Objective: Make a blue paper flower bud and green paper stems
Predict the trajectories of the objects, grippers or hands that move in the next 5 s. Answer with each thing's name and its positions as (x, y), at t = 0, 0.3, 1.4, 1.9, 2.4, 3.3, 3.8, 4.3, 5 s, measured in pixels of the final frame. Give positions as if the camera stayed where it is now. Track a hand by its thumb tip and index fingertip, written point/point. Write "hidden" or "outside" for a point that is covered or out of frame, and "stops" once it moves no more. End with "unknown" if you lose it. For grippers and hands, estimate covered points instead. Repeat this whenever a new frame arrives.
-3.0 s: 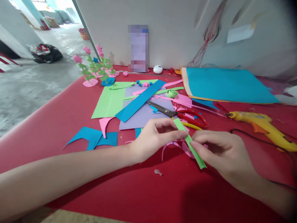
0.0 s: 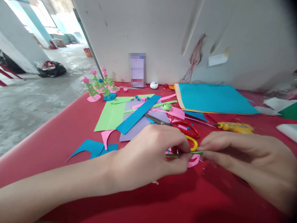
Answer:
folded green paper strip: (187, 154) (198, 153) (201, 149) (205, 149) (210, 149) (217, 139) (220, 129) (213, 140) (195, 156)
left hand: (186, 157)/(188, 160) (195, 156)/(198, 163) (194, 153)/(196, 159) (197, 153)/(194, 166) (195, 150)/(198, 162) (195, 140)/(204, 143) (181, 126)/(192, 119) (191, 138)/(198, 145) (200, 148)/(199, 148)
right hand: (201, 157)/(203, 158) (202, 154)/(199, 154) (201, 152)/(201, 150) (208, 149)/(208, 148) (208, 148)/(211, 151) (211, 144)/(213, 143) (228, 130)/(217, 127) (208, 143)/(209, 142) (197, 154)/(194, 152)

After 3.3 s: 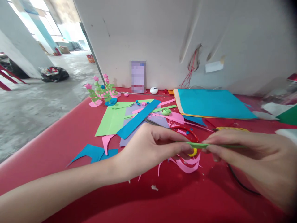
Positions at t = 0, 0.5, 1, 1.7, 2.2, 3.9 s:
folded green paper strip: (211, 146) (215, 136) (208, 146) (191, 162) (197, 162) (189, 187)
left hand: (191, 147)/(200, 149) (178, 133)/(187, 126) (187, 144)/(194, 151) (196, 154)/(195, 154) (188, 166)/(197, 166) (207, 166)/(202, 171)
right hand: (207, 150)/(208, 149) (222, 137)/(213, 134) (204, 150)/(205, 148) (193, 159)/(191, 157) (201, 163)/(201, 159) (203, 174)/(202, 164)

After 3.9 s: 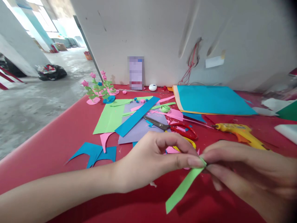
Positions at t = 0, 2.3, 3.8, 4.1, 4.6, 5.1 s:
folded green paper strip: (187, 184) (192, 154) (212, 150) (200, 152) (194, 152) (196, 151)
left hand: (205, 163)/(200, 167) (196, 151)/(198, 156) (186, 162)/(207, 154) (186, 156)/(208, 145) (191, 156)/(201, 152) (194, 157)/(214, 155)
right hand: (201, 171)/(200, 160) (220, 160)/(222, 172) (202, 154)/(200, 163) (209, 153)/(211, 169) (200, 156)/(199, 163) (193, 155)/(197, 161)

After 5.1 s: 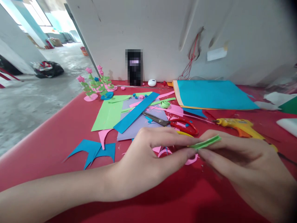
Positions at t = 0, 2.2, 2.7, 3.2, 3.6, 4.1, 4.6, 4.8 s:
folded green paper strip: (197, 147) (191, 134) (193, 135) (196, 132) (204, 147) (210, 152) (206, 160) (208, 166)
left hand: (195, 153)/(218, 150) (189, 141)/(195, 144) (192, 141)/(196, 146) (194, 140)/(202, 145) (201, 157)/(226, 140) (217, 197)/(233, 143) (208, 187)/(219, 151) (201, 183)/(214, 161)

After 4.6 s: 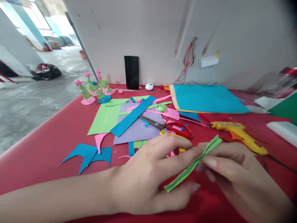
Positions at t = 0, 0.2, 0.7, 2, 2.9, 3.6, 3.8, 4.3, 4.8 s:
folded green paper strip: (196, 163) (198, 168) (195, 167) (199, 153) (198, 146) (200, 149) (197, 151) (197, 152) (199, 151)
left hand: (196, 188)/(207, 154) (191, 185)/(203, 163) (199, 193)/(211, 151) (200, 194)/(213, 141) (179, 158)/(202, 142) (189, 172)/(208, 142) (190, 181)/(205, 144) (187, 180)/(202, 144) (182, 164)/(206, 139)
right hand: (199, 162)/(198, 169) (199, 168)/(197, 176) (198, 161)/(196, 165) (199, 155)/(198, 162) (191, 153)/(186, 155) (193, 153)/(191, 164) (193, 155)/(204, 178) (190, 156)/(196, 172) (187, 157)/(179, 156)

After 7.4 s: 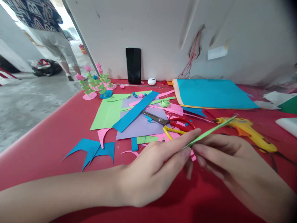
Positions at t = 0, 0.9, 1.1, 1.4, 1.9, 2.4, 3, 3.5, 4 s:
folded green paper strip: (207, 134) (209, 137) (217, 136) (217, 139) (217, 136) (214, 136) (221, 134) (227, 136) (218, 132)
left hand: (187, 151)/(206, 135) (188, 156)/(177, 191) (196, 160)/(196, 157) (201, 173)/(215, 141) (204, 176)/(212, 143) (199, 163)/(209, 135) (192, 156)/(206, 130) (189, 151)/(189, 169) (196, 155)/(198, 141)
right hand: (192, 149)/(188, 146) (192, 158)/(187, 151) (201, 152)/(200, 153) (198, 150)/(205, 158) (201, 154)/(208, 162) (199, 151)/(198, 146) (192, 156)/(193, 150) unknown

